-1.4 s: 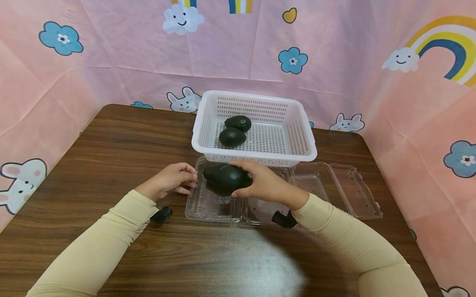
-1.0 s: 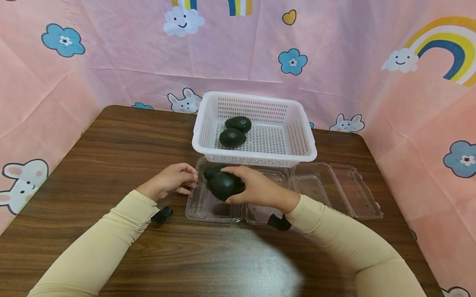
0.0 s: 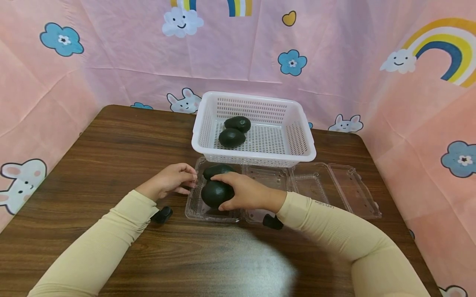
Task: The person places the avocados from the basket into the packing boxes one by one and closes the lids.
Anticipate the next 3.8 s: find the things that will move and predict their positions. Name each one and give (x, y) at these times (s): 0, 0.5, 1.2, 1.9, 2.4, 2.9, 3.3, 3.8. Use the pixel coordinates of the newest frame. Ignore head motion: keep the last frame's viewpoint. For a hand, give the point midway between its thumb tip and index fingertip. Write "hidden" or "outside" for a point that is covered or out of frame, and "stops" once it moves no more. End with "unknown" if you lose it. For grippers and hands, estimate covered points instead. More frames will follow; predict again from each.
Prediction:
dark green avocado: (216, 194) (215, 196) (214, 200) (215, 203) (215, 204) (215, 203) (216, 200) (214, 197)
right hand: (207, 193) (205, 195) (206, 199) (206, 202) (206, 203) (207, 202) (209, 200) (220, 190)

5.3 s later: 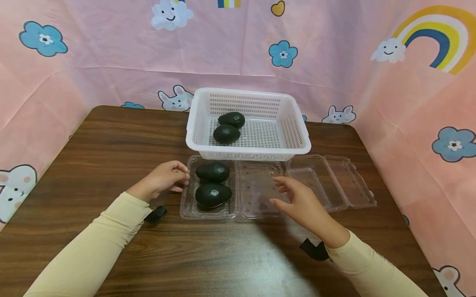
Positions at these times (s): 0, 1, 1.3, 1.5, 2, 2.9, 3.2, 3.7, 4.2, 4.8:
dark green avocado: (213, 195) (213, 195) (213, 195) (213, 195) (213, 195) (213, 195) (210, 198) (211, 201) (211, 202) (211, 206)
left hand: (181, 174) (177, 174) (177, 174) (178, 173) (179, 169) (180, 161) (181, 163) (182, 164) (183, 164) (182, 168)
right hand: (264, 190) (280, 210) (278, 212) (277, 209) (276, 207) (277, 205) (280, 204) (281, 206) (280, 211) (278, 207)

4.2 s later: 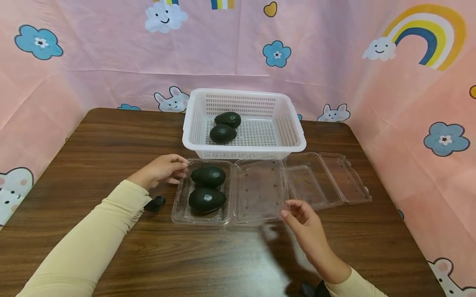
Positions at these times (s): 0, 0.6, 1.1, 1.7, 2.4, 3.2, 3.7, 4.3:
dark green avocado: (207, 200) (208, 203) (210, 204) (213, 207) (219, 206) (232, 199) (236, 196) (238, 192)
left hand: (180, 164) (179, 167) (177, 171) (175, 178) (176, 184) (183, 193) (188, 196) (191, 196)
right hand: (276, 208) (274, 204) (271, 196) (263, 191) (256, 186) (250, 190) (253, 195) (253, 200)

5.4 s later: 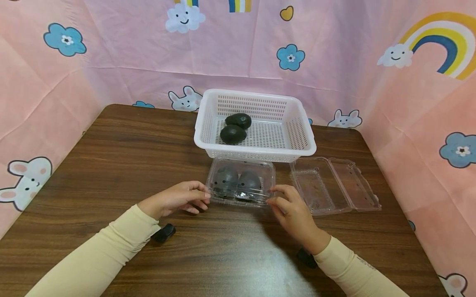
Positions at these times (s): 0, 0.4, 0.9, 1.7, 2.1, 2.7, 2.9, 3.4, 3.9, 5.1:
left hand: (202, 195) (202, 194) (202, 193) (202, 192) (202, 190) (203, 191) (203, 190) (204, 190) (204, 191) (202, 185)
right hand: (260, 203) (261, 203) (262, 205) (267, 191) (266, 195) (264, 199) (264, 200) (264, 199) (264, 199) (262, 191)

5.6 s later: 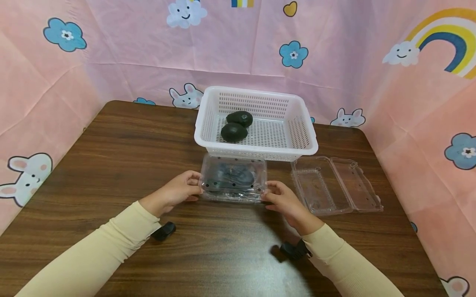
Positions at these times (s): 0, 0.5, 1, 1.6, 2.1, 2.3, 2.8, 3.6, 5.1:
dark green avocado: (243, 177) (237, 176) (230, 175) (224, 173) (220, 172) stops
clear plastic clamshell box: (234, 178) (228, 176) (220, 176) (214, 175) (210, 175) stops
left hand: (195, 183) (189, 182) (181, 182) (175, 181) (172, 181) (171, 180) (169, 180) (169, 180) (165, 159)
right hand: (256, 189) (250, 188) (243, 187) (236, 186) (233, 184) (232, 184) (231, 184) (231, 184) (261, 188)

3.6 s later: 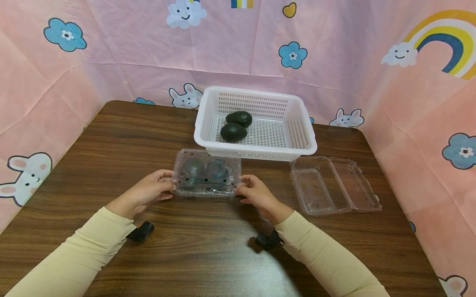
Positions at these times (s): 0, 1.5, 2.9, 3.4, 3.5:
left hand: (168, 179) (165, 158) (250, 182) (268, 190) (272, 193)
right hand: (230, 183) (260, 187) (322, 158) (334, 155) (334, 156)

